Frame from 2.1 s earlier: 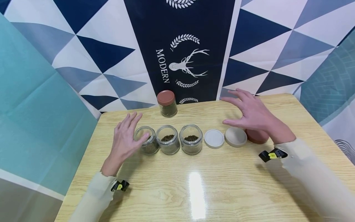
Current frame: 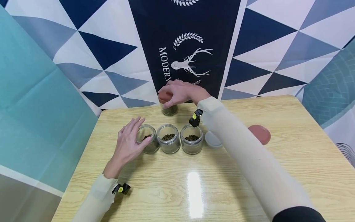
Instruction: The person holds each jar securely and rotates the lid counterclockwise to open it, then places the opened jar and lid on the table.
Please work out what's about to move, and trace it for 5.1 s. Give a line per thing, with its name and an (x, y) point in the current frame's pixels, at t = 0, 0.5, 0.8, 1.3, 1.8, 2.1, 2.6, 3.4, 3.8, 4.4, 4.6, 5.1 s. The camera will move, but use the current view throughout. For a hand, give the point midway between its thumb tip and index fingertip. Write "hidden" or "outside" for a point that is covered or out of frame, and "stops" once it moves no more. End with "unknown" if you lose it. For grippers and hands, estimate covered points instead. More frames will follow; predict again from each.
glass jar of dried leaves: (169, 109) (169, 109) (169, 109) (169, 109) (171, 110) (172, 111) (173, 113) (174, 113) (175, 113) (174, 110) (175, 108) (173, 103)
reddish-brown jar lid: (166, 97) (166, 97) (166, 97) (166, 97) (167, 100) (168, 101) (169, 103) (170, 103) (171, 103) (171, 100) (171, 97) (173, 92)
right hand: (166, 100) (164, 101) (165, 101) (164, 103) (165, 106) (168, 108) (171, 109) (171, 109) (171, 110) (173, 106) (173, 103) (174, 96)

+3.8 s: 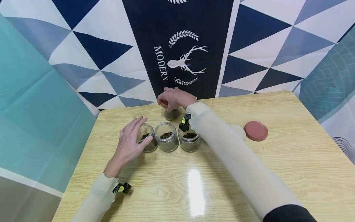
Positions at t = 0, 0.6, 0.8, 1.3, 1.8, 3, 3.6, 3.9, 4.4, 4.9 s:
glass jar of dried leaves: (172, 112) (171, 108) (172, 106) (170, 101) (170, 97) (177, 99) (186, 109) (190, 115) (189, 118) (190, 120)
reddish-brown jar lid: (168, 102) (168, 99) (168, 95) (169, 90) (177, 88) (192, 93) (203, 105) (208, 110) (209, 113) (209, 115)
left hand: (155, 127) (155, 128) (156, 127) (156, 128) (155, 128) (155, 128) (155, 127) (155, 127) (154, 123) (156, 117)
right hand: (169, 109) (170, 104) (170, 101) (171, 95) (177, 93) (191, 98) (202, 110) (208, 117) (209, 122) (210, 123)

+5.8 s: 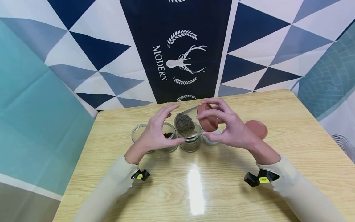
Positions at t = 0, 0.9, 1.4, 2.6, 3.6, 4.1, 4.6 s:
reddish-brown jar lid: (207, 117) (204, 121) (202, 121) stops
left hand: (188, 122) (201, 124) (200, 125) stops
right hand: (208, 126) (205, 130) (202, 130) (202, 120) (201, 118) (201, 124) (202, 118)

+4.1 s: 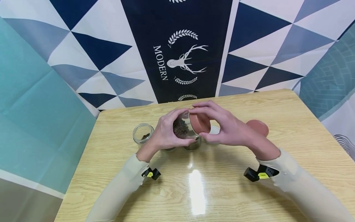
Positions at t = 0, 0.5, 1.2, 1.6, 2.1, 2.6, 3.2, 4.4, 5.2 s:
reddish-brown jar lid: (200, 122) (201, 120) (201, 120) (200, 122) (200, 121) (201, 121) (201, 121) (201, 123) (226, 113)
right hand: (201, 123) (203, 117) (201, 118) (202, 127) (203, 112) (202, 119) (204, 119) (204, 128) (230, 116)

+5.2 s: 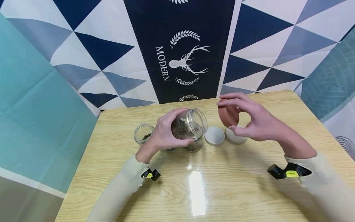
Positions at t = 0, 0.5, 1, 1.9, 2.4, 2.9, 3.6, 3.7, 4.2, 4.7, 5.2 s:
glass jar of dried leaves: (189, 125) (189, 125) (190, 125) (189, 125) (190, 126) (190, 125) (190, 125) (190, 125) (190, 125) (186, 118) (174, 118)
reddish-brown jar lid: (228, 113) (264, 112) (279, 113) (283, 111) (277, 122) (277, 126) (278, 129) stops
right hand: (231, 116) (266, 114) (281, 115) (281, 113) (279, 125) (278, 129) (279, 132) stops

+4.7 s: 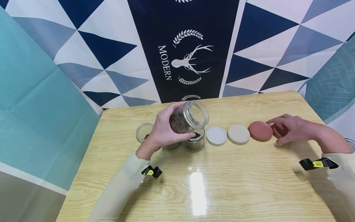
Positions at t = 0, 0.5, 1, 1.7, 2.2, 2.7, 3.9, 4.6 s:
glass jar of dried leaves: (189, 118) (176, 118) (161, 119) (138, 121) (122, 126) (116, 128) (125, 138) (128, 141)
left hand: (195, 119) (184, 120) (170, 118) (146, 119) (129, 124) (122, 125) (131, 136) (134, 139)

